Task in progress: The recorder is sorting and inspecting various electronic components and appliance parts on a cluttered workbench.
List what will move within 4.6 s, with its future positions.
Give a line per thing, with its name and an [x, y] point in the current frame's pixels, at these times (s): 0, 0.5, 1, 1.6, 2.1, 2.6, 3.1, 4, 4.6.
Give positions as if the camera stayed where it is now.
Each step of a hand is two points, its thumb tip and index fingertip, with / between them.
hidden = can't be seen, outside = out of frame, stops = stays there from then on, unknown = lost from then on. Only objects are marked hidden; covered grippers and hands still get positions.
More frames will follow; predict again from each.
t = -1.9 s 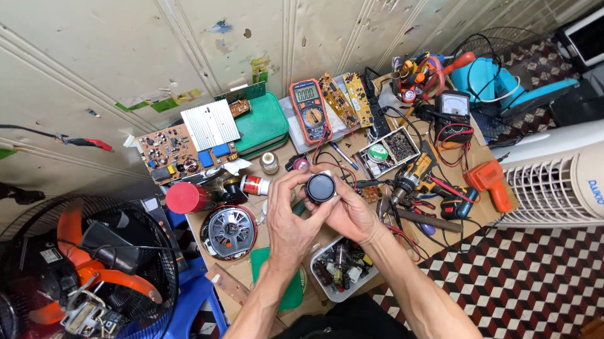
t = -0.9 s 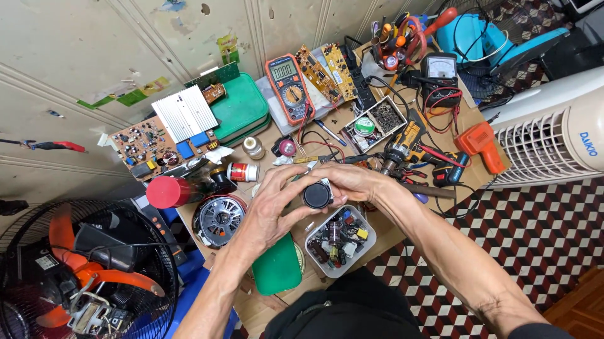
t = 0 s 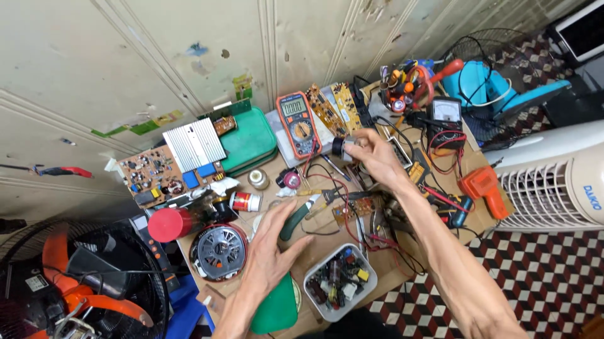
small metal motor with round black cap: [345, 148] hidden hidden [321, 128] stops
orange digital multimeter: [299, 125] [299, 125] [288, 131] [290, 126] [297, 132] stops
tan circuit board with white ribbon cable: [226, 111] [226, 111] [226, 111] [226, 111] [225, 121] [228, 114] [234, 129] [147, 195] [141, 213]
long narrow brown circuit board: [224, 125] [224, 125] [224, 125] [224, 125] [224, 125] [224, 125] [223, 130] [221, 139] [225, 137]
circuit board with silver heatsink: [173, 165] [173, 165] [173, 165] [179, 173] [183, 172] [177, 168] [171, 172] stops
left hand: [310, 242]/[294, 201] [301, 228]/[286, 199] [306, 228]/[292, 199] [188, 155]/[160, 144] [206, 152]/[163, 130] [206, 147]/[170, 133] [211, 133]/[210, 123] [104, 182]/[112, 172] [104, 191]/[116, 190]
right hand: [347, 149]/[352, 136] [328, 129]/[318, 107] [310, 128]/[302, 107] [252, 127]/[246, 110] [243, 116]/[235, 110] [239, 111]/[237, 105] [248, 165]/[242, 151] [216, 141]/[207, 127] [218, 131]/[216, 127]

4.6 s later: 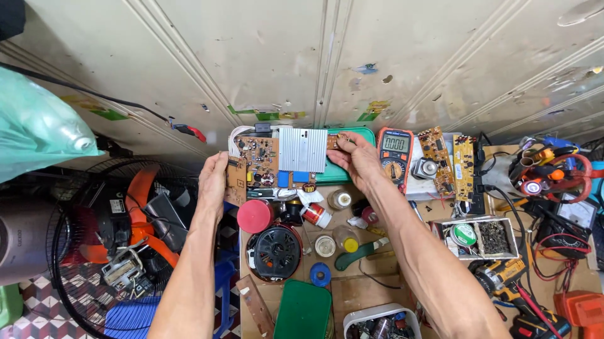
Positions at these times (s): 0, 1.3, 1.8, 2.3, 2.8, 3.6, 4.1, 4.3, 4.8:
tan circuit board with white ribbon cable: [234, 180] [243, 174] [241, 173] [237, 168] [232, 163] stops
long narrow brown circuit board: [334, 142] [286, 146] [268, 156] stops
flat red strip tool: hidden [338, 143] [330, 147] [363, 203] [353, 227] stops
short thin black wire: hidden hidden hidden hidden hidden [391, 305] outside [355, 332] [319, 312]
left hand: [223, 153]/[229, 154] [222, 146]/[224, 152] [229, 147]/[224, 154] [249, 127]/[236, 120] [328, 165]/[309, 125] [344, 181]/[341, 177] [331, 181]/[334, 175] [340, 182]/[350, 177] [299, 298]/[306, 289]
right hand: [340, 140]/[339, 134] [316, 159]/[319, 148] [342, 150]/[338, 132] [371, 188]/[371, 177] [336, 145]/[339, 140] [407, 314]/[399, 305] outside/[383, 332] [362, 337]/[356, 327] [325, 316]/[323, 304]

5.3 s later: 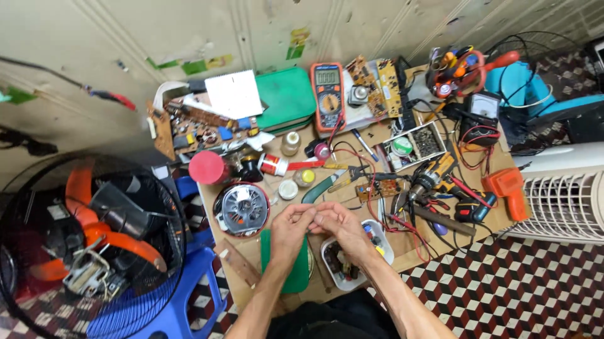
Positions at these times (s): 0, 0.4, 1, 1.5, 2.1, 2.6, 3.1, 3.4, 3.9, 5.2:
orange digital multimeter: [328, 98] [328, 98] [328, 98] [329, 94] [330, 97] [348, 90] stops
green plastic container lid: [284, 96] [284, 96] [284, 96] [284, 93] [284, 100] [282, 104] [296, 94] [297, 97] [302, 90] [287, 274]
white plastic tub of electronic parts: [286, 110] [286, 110] [286, 104] [286, 99] [287, 104] [284, 108] [298, 96] [299, 99] [304, 91] [287, 295]
short thin black wire: [312, 216] [366, 113] hidden hidden hidden hidden hidden hidden hidden hidden
left hand: [313, 212]/[314, 209] [325, 145]/[322, 137] [302, 109]/[303, 66] [303, 114]/[307, 61] [286, 106]/[279, 59] [268, 116]/[230, 73] [270, 104]/[240, 67] [284, 119]/[268, 112] [279, 112]/[279, 106] [273, 328]/[271, 315]
right hand: [318, 217]/[314, 212] [370, 113]/[371, 112] [315, 114]/[319, 103] [320, 117]/[323, 103] [313, 101]/[315, 82] [313, 94]/[316, 97] [330, 80]/[335, 82] [331, 79]/[335, 81] [340, 77]/[342, 81] [319, 281]/[319, 274]

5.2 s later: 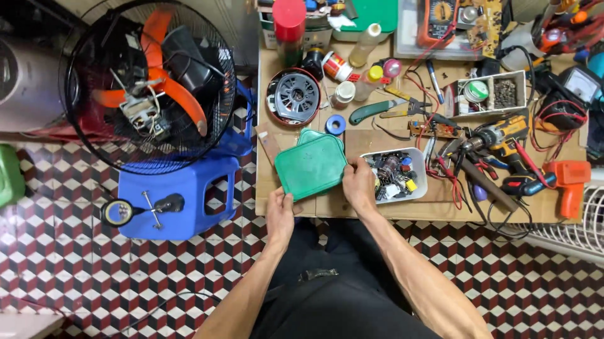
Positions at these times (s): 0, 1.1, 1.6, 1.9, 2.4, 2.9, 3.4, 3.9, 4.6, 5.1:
green plastic container lid: [311, 167] [308, 168] [303, 164] [306, 164] [308, 160] [295, 135] [257, 138] [249, 156] [228, 191] [255, 152]
left hand: [288, 195]/[288, 187] [288, 190]/[294, 201] [284, 188]/[282, 184] [282, 180]/[283, 178] [282, 177]/[283, 174] [268, 154]/[277, 157] [232, 163]/[240, 164] [231, 182]/[238, 180] [227, 229]/[235, 221] [245, 184]/[253, 179]
right hand: [347, 164]/[348, 162] [299, 181]/[301, 176] [323, 170]/[324, 170] [321, 210]/[313, 189] [316, 219]/[302, 193] [318, 226]/[300, 194] [320, 211]/[314, 194] [354, 187]/[351, 186] [358, 175]/[354, 182] [376, 167]/[372, 164]

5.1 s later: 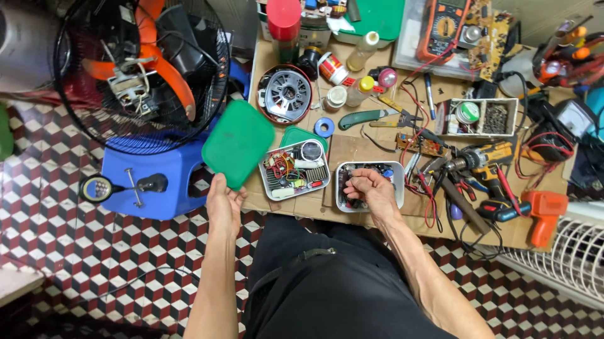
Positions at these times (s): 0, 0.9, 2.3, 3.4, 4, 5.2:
green plastic container lid: [238, 144] [304, 161] [300, 172] [292, 173] [337, 173] [504, 127]
white plastic tub of electronic parts: [294, 169] [294, 169] [294, 169] [293, 179] [333, 182] [485, 141]
clear bottle with yellow cap: [360, 91] [360, 91] [360, 91] [360, 91] [360, 91] [385, 81]
short thin black wire: hidden [382, 128] [455, 90] hidden hidden hidden
left hand: [222, 174]/[231, 171] [279, 173]/[279, 163] [274, 186]/[272, 182] [262, 165]/[268, 171] [309, 151]/[305, 153] [390, 46]/[388, 48]
right hand: [355, 179]/[352, 176] [402, 119]/[401, 114] [467, 81]/[466, 78] [316, 158]/[321, 151] [378, 146]/[361, 158] [552, 133]/[529, 134]

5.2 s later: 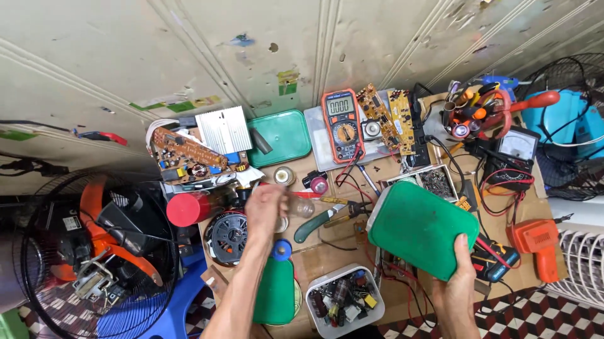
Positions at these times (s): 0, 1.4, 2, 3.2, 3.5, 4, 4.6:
green plastic container lid: [422, 230] [405, 231] [410, 230] [372, 182] [295, 145] [274, 146] [243, 155]
white plastic tub of electronic parts: [417, 231] [402, 232] [406, 230] [371, 185] [304, 144] [280, 147] [246, 160]
plastic box with green lid: [278, 138] [277, 140] [279, 134] [258, 123] [186, 157] [178, 167] [235, 197]
small gray metal strip: [261, 141] [261, 141] [260, 138] [218, 113] [139, 150] [132, 162] [196, 187]
clear bottle with yellow cap: [298, 205] [312, 229] stops
left hand: [281, 190]/[281, 190] [284, 150]/[290, 158] [282, 149]/[282, 153] [253, 157]/[256, 151] [185, 196]/[191, 177] [176, 204]/[181, 187] [232, 231]/[234, 229]
right hand: [465, 236]/[449, 226] [445, 230]/[427, 225] [451, 230]/[435, 223] [404, 190]/[402, 178] [307, 140]/[323, 131] [283, 142]/[303, 141] [284, 166]/[282, 150]

